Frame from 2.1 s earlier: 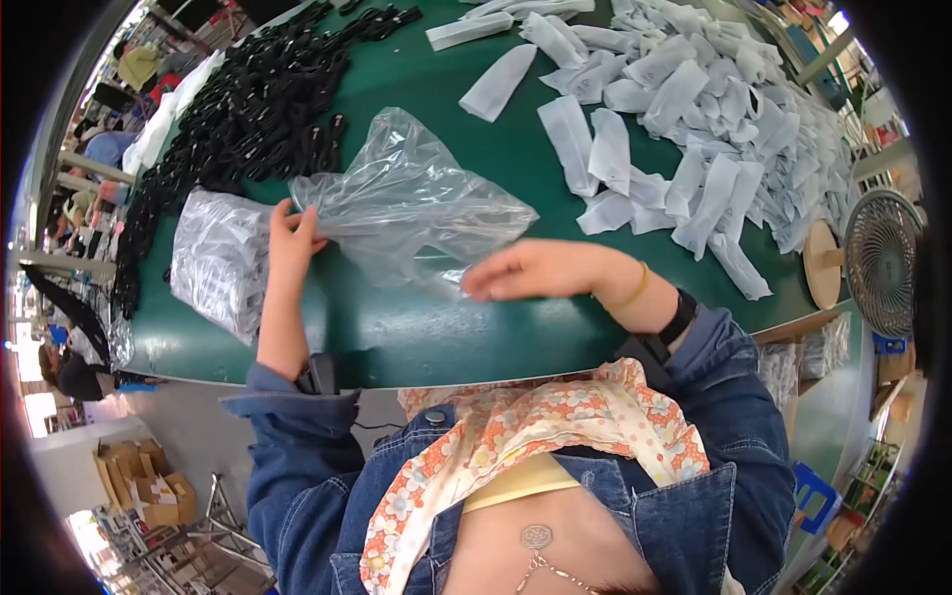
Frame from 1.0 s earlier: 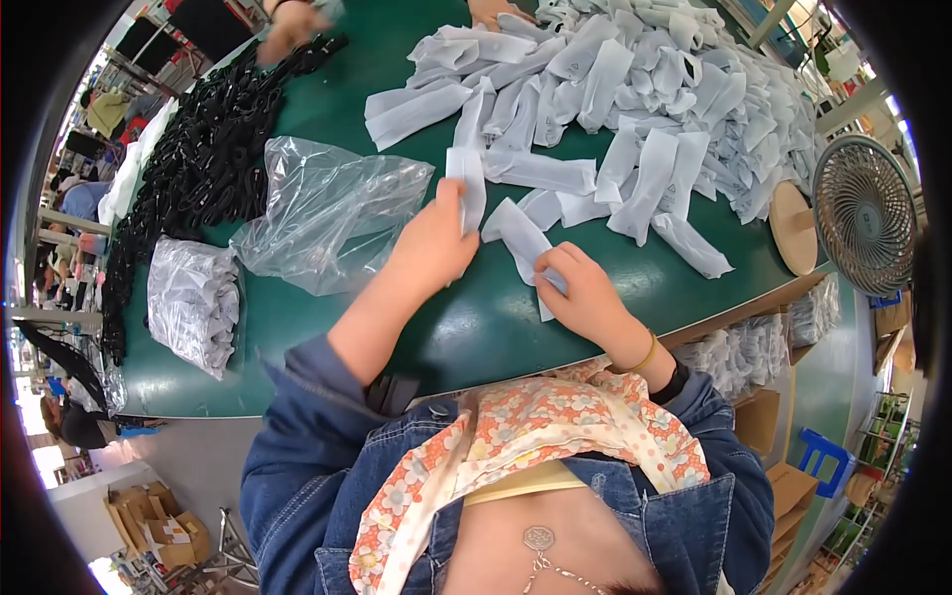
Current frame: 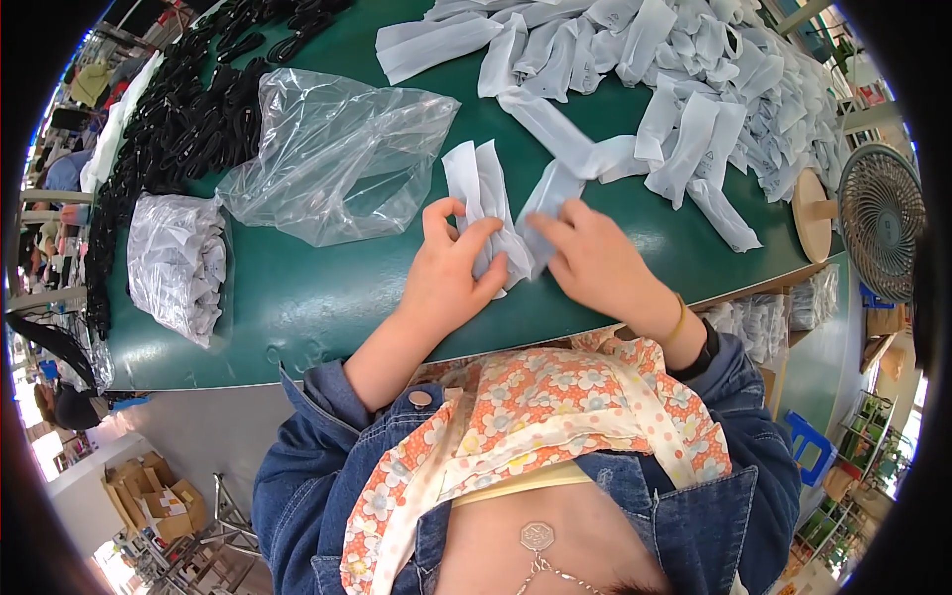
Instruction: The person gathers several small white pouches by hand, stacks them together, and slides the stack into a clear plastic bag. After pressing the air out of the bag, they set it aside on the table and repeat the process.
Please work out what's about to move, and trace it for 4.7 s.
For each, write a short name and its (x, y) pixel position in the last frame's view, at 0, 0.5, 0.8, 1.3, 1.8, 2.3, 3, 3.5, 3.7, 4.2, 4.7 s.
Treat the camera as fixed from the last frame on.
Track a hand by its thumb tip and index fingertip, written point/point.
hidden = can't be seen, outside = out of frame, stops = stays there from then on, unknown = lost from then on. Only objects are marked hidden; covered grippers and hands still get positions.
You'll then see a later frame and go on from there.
clear plastic bag: (339, 156) (339, 156) (339, 156) (339, 156) (339, 156) (339, 156) (339, 156) (388, 129) (412, 144) (426, 145) (432, 156)
stack of white pouches: (485, 208) (487, 206) (481, 196) (482, 197) (488, 199) (494, 201) (521, 187) (583, 175) (632, 167) (617, 194) (665, 180)
left hand: (497, 261)/(496, 227) (499, 260)/(498, 225) (511, 249)/(518, 207) (497, 257)/(514, 208) unknown
right hand: (565, 251)/(535, 222) (583, 217)/(566, 200) (512, 229)/(511, 214) (557, 201)/(545, 170) (597, 206)/(576, 177) (584, 196)/(578, 161) (533, 251)/(552, 158) (606, 229)/(608, 163) (634, 228)/(631, 170) (637, 294)/(610, 206) (655, 292)/(641, 196)

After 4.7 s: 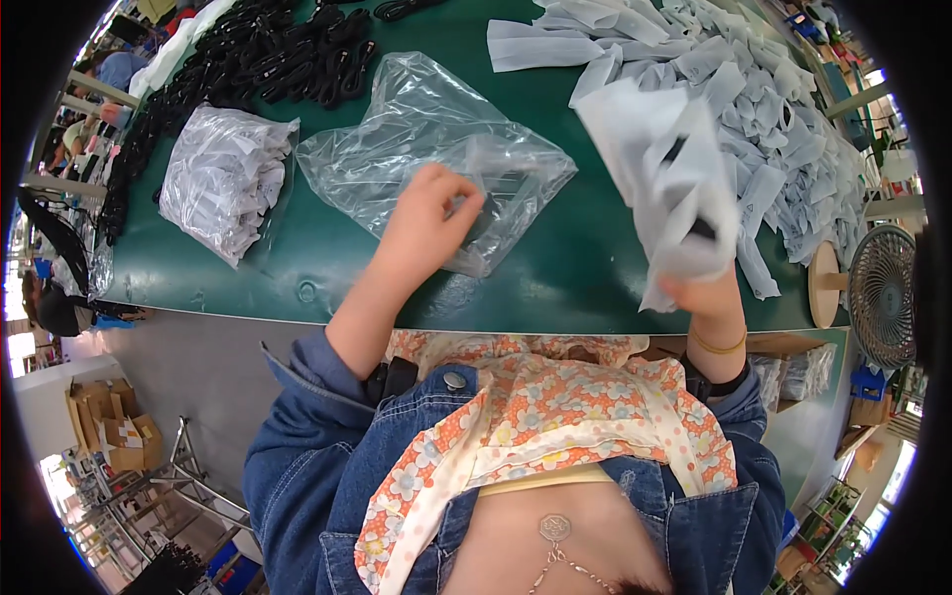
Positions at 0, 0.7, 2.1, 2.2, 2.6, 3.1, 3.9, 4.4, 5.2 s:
clear plastic bag: (434, 156) (500, 131) (447, 204) stops
stack of white pouches: (665, 181) (525, 149) (435, 149) stops
stack of white pouches: hidden hidden hidden hidden (586, 179) (623, 284) (596, 266) (606, 260) (600, 258)
left hand: (481, 208)/(477, 198) (490, 231)/(468, 201) (412, 348)/(396, 316) (409, 345)/(394, 309) (401, 312)/(398, 295) (588, 210)/(593, 192) (592, 279)/(577, 244) (612, 301)/(617, 278) (606, 300)/(612, 277)
right hand: (655, 293)/(642, 197) (518, 172)/(515, 159) (522, 314)/(512, 309) (511, 83)/(499, 89) (610, 184)/(615, 157) (645, 310)/(643, 283) (605, 285)/(611, 258) (664, 248)/(666, 233) (637, 293)/(648, 279)

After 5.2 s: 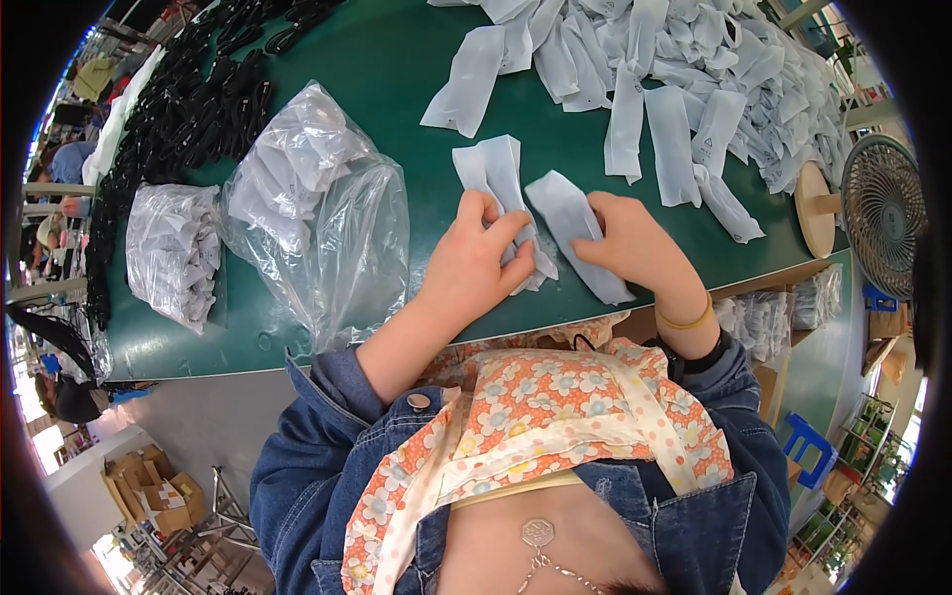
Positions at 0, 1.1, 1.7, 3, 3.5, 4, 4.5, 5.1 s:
clear plastic bag: (317, 213) (317, 213) (317, 213) (317, 213) (317, 213) (301, 212) (317, 212) (312, 194)
stack of white pouches: (503, 205) (510, 199) (520, 193) (542, 246) (527, 202) (333, 220) (323, 264) (266, 200)
left hand: (525, 251)/(523, 224) (526, 257)/(542, 223) (523, 254)/(546, 210) (527, 280)/(535, 185) (366, 288)/(340, 280) (354, 281)/(334, 275) (356, 330)/(342, 335) (342, 335)/(336, 337)
right hand: (568, 231)/(583, 210) (592, 190)/(592, 172) (668, 153)/(673, 137) (567, 279)/(530, 208) (583, 256)/(541, 193) (401, 259)/(376, 205) (375, 277)/(324, 243) (266, 240)/(238, 206)

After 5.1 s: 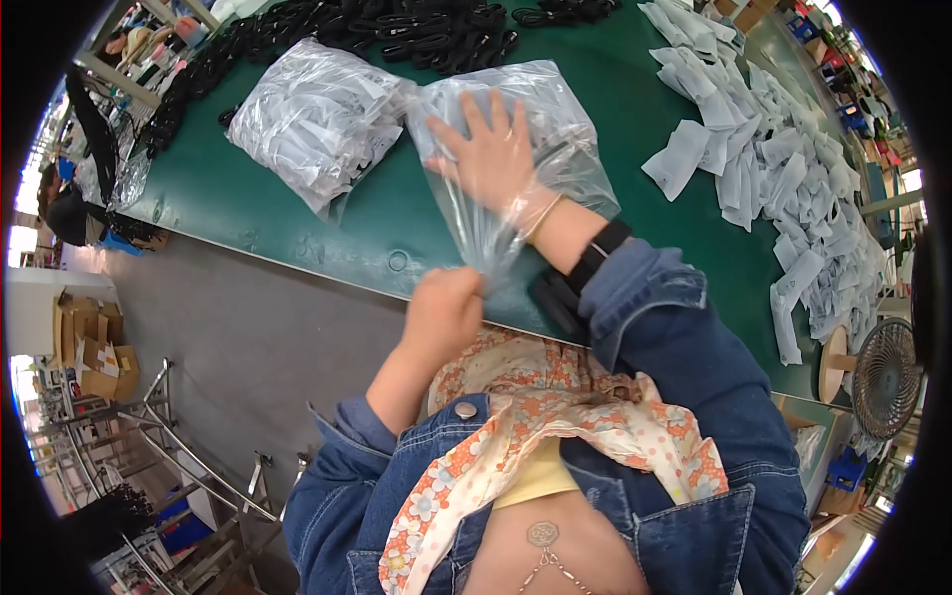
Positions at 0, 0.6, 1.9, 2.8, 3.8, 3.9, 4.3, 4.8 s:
clear plastic bag: (509, 161) (494, 171) (521, 153) (506, 147) (492, 156) (502, 149) (539, 173) (539, 173)
left hand: (473, 298)/(469, 297) (463, 324)/(464, 322) (455, 267)/(444, 261) (442, 272)/(440, 284) (394, 280)/(396, 287) (404, 270)/(405, 275) (648, 258)/(653, 241) (583, 274)/(563, 252)
right hand: (434, 171)/(431, 122) (487, 185)/(462, 156) (509, 144)/(516, 128) (544, 149)/(562, 134) (649, 166)/(647, 128) (659, 203)/(657, 161) (626, 321)/(643, 296) (636, 329)/(641, 306)

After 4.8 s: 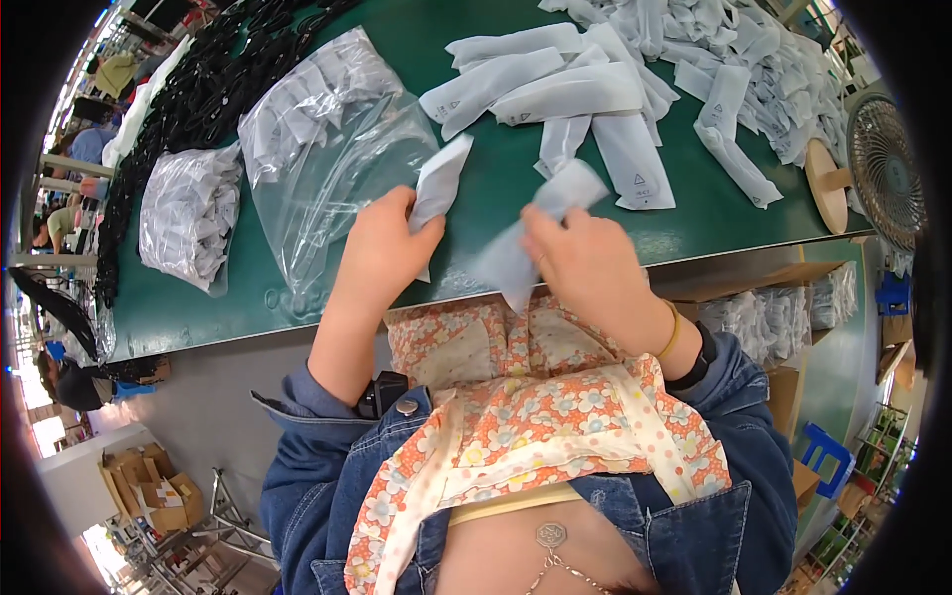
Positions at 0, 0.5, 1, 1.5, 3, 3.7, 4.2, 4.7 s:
stack of white pouches: (440, 186) (472, 193) (474, 177) (483, 174) (470, 170) (476, 170) (487, 166) (471, 180)
left hand: (442, 220)/(419, 209) (476, 228)/(442, 194) (495, 228)/(479, 169) (494, 228)/(473, 170) (506, 239)/(505, 183) (500, 243)/(509, 184) (503, 241)/(507, 183) (450, 266)/(464, 219)
right hand: (537, 247)/(529, 220) (483, 206)/(484, 152) (566, 107)/(559, 81) (531, 192)/(535, 152) (530, 197)/(521, 185) (554, 67)/(556, 62) (540, 157)/(553, 123) (500, 236)/(497, 134)

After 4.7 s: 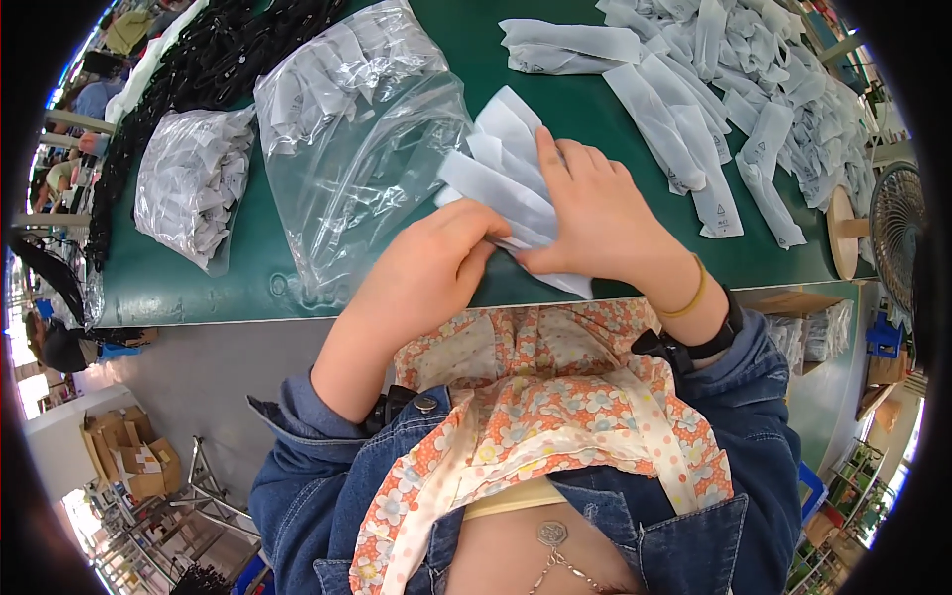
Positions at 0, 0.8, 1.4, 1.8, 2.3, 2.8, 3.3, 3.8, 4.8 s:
clear plastic bag: (360, 141) (360, 141) (331, 116) (335, 112) (350, 111) (343, 135) (339, 148) stops
stack of white pouches: (513, 181) (540, 211) (404, 142) (302, 94) (303, 108) hidden hidden hidden hidden
stack of white pouches: (568, 46) (568, 46) (568, 46) (568, 46) (568, 46) (568, 46) (506, 175) (531, 163) (535, 185)
left hand: (480, 271)/(503, 224) (517, 243)/(518, 148) (342, 146)/(338, 143) (388, 160)/(375, 149) (390, 256)/(369, 266) (326, 282)/(305, 287) (420, 320)/(420, 320) (502, 206)/(478, 175) (541, 228)/(550, 188)
right hand: (533, 243)/(544, 135) (593, 256)/(551, 183) (419, 197)/(409, 139) (278, 124)/(310, 82) (270, 148)/(260, 106) (445, 178)/(398, 136) (545, 163)/(541, 111) (583, 224)/(577, 183) (558, 213)/(546, 170)

